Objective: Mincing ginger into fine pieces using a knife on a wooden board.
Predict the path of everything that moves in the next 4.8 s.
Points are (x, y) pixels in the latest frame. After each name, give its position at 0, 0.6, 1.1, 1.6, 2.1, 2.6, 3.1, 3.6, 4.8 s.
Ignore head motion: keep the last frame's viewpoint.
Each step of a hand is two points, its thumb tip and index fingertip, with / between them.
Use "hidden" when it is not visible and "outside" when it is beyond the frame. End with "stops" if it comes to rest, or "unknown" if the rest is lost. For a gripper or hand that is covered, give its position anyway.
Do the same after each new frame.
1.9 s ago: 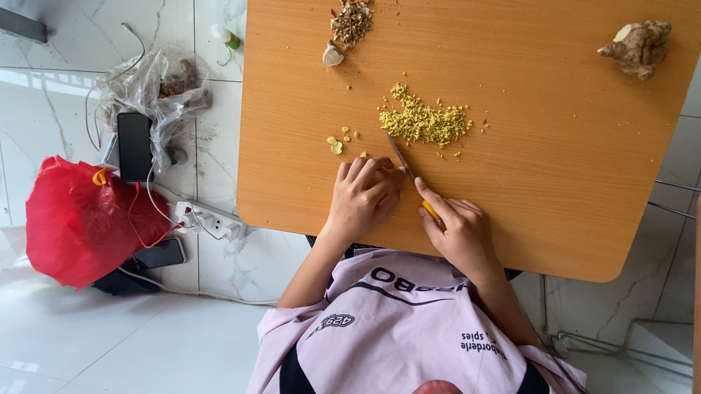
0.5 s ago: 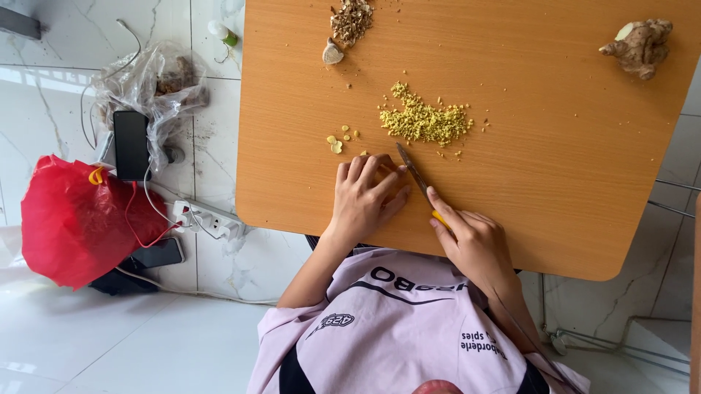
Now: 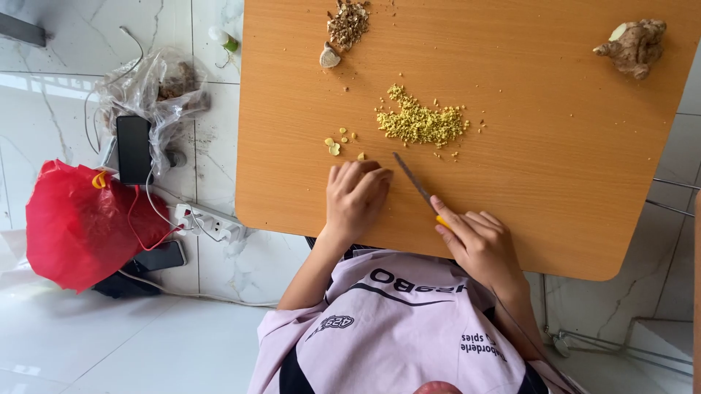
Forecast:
yellow-handled knife: (425, 197) (441, 182) (466, 166) (496, 105) (497, 121) (451, 133) (437, 133) (442, 132) (464, 131)
small thin ginger slice: (361, 156) (355, 156) (380, 143) (408, 129) (440, 112) hidden hidden hidden (451, 125)
left hand: (383, 175)/(389, 171) (348, 166)/(353, 149) (355, 168)/(360, 168) (366, 189)/(369, 194) (435, 117)/(426, 94) (434, 126)/(425, 101) (436, 131)/(424, 106) (442, 132)/(426, 112) (455, 128)/(425, 133)
right hand: (442, 224)/(434, 199) (444, 205)/(448, 178) (473, 192)/(476, 147) (483, 133)/(477, 126) (472, 147)/(464, 134) (464, 160)/(458, 121) (454, 162)/(449, 126) (455, 158)/(453, 123) (478, 145)/(456, 110)

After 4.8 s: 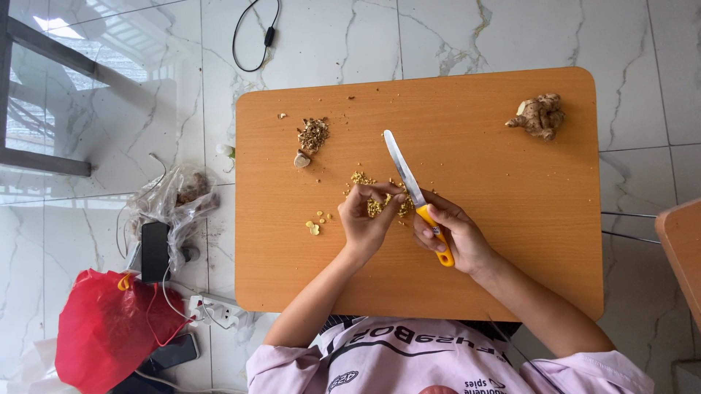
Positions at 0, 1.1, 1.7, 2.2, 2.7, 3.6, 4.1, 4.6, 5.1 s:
yellow-handled knife: (418, 200) (436, 192) (437, 191) (436, 192) (415, 199) (405, 203) (404, 203) (405, 203) (417, 210)
left hand: (408, 197)/(385, 204) (400, 194)/(386, 187) (399, 196)/(388, 185) (398, 195)/(384, 185) (394, 193)/(384, 177) (398, 197)/(385, 187) (400, 198)/(386, 188) (402, 202)/(382, 196) (406, 201)/(377, 199)
right hand: (431, 208)/(410, 186) (422, 215)/(417, 211) (421, 217)/(419, 209) (419, 223)/(411, 201) (414, 227)/(410, 191) (417, 220)/(405, 191) (416, 221)/(405, 190) (416, 220)/(406, 194) (423, 215)/(411, 199)

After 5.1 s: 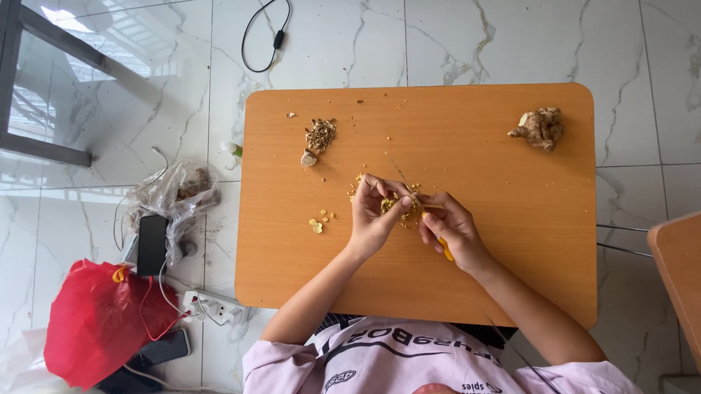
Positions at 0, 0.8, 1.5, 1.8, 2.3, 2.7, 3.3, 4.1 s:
yellow-handled knife: (423, 211) (409, 205) (410, 207) (415, 204) (424, 204) (417, 202) stops
left hand: (413, 202)/(385, 198) (402, 200)/(387, 180) (407, 203)/(390, 184) (413, 203)/(391, 187) (420, 203)/(402, 190) (413, 201)/(409, 196) (410, 203)/(408, 204) (406, 200)/(402, 201)

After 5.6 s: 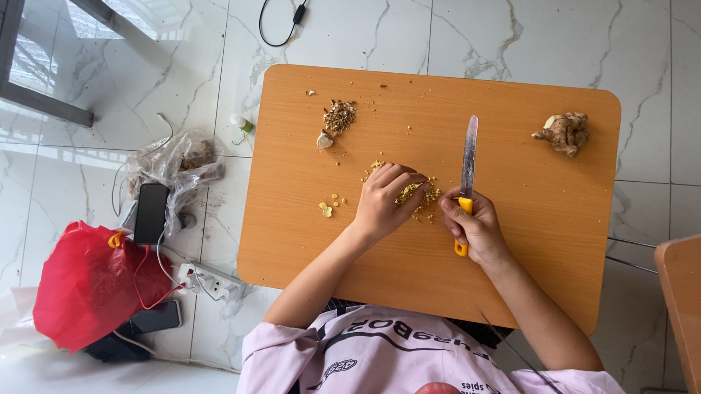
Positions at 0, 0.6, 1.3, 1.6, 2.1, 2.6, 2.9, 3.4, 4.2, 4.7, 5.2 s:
yellow-handled knife: (467, 189) (461, 188) (455, 190) (453, 190) (448, 195) (438, 192) (443, 189) (439, 191) stops
left hand: (426, 183)/(424, 181) (428, 185)/(426, 183) (426, 190)/(427, 188) (424, 185)/(429, 185) (426, 185)/(427, 177) (430, 186)/(429, 176) (431, 186)/(427, 178) (425, 189)/(426, 181) (423, 198)/(424, 185) (429, 197)/(427, 186) (425, 193)/(425, 183)
right hand: (446, 201)/(442, 201) (442, 204)/(442, 194) (440, 204)/(437, 192) (441, 203)/(436, 192) (454, 200)/(435, 181) (447, 206)/(438, 177) (452, 204)/(443, 175) (450, 207)/(441, 176) (445, 210)/(437, 190) (449, 209)/(440, 191) (448, 210)/(437, 185)

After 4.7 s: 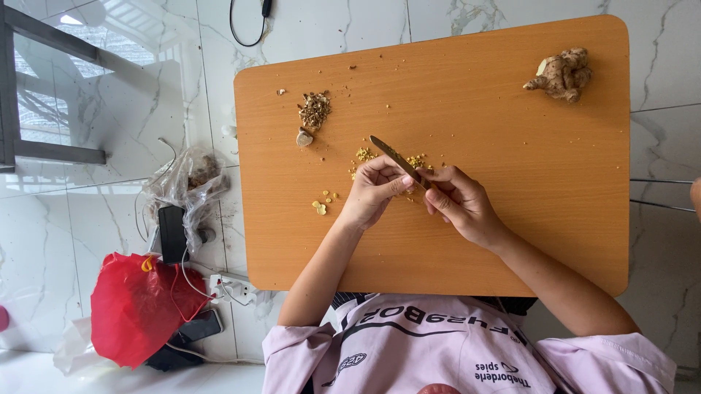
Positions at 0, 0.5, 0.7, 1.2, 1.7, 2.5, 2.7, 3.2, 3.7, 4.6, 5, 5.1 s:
yellow-handled knife: (417, 177) (413, 179) (413, 179) (406, 178) (407, 182) (405, 182) (403, 181) (402, 183) (402, 184) (407, 189) stops
left hand: (410, 180)/(407, 168) (405, 176)/(404, 166) (404, 176)/(404, 164) (399, 174)/(397, 164) (402, 178)/(398, 167) (398, 177)/(396, 167) (396, 176)/(394, 166) (396, 178)/(388, 158) (398, 182)/(387, 160) (401, 182)/(389, 163) stops
right hand: (431, 191)/(418, 173) (428, 194)/(412, 169) (427, 195)/(412, 165) (423, 196)/(406, 169) (421, 196)/(407, 170) (420, 197)/(404, 171) (419, 198)/(403, 169) (418, 199)/(403, 170) (420, 199)/(405, 175) (421, 199)/(403, 176) stops

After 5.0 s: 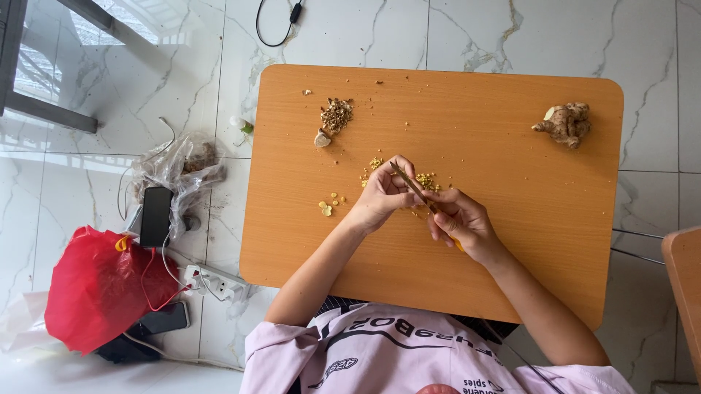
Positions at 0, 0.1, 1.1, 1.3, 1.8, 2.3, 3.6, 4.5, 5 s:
yellow-handled knife: (425, 202) (425, 204) (430, 199) (429, 200) (436, 198) (432, 198) (439, 198) (451, 186) (446, 187)
left hand: (419, 198)/(411, 175) (420, 199)/(410, 175) (426, 199)/(425, 184) (425, 198)/(425, 186) (426, 195)/(428, 187) (421, 189)/(426, 184) (424, 191)/(425, 192) (424, 195)/(424, 196) (417, 181)/(418, 181)
right hand: (437, 215)/(424, 190) (437, 215)/(423, 189) (435, 216)/(431, 191) (433, 216)/(432, 191) (436, 210)/(435, 182) (433, 209)/(430, 180) (454, 203)/(436, 185) (463, 193)/(443, 176) (459, 192)/(440, 182)

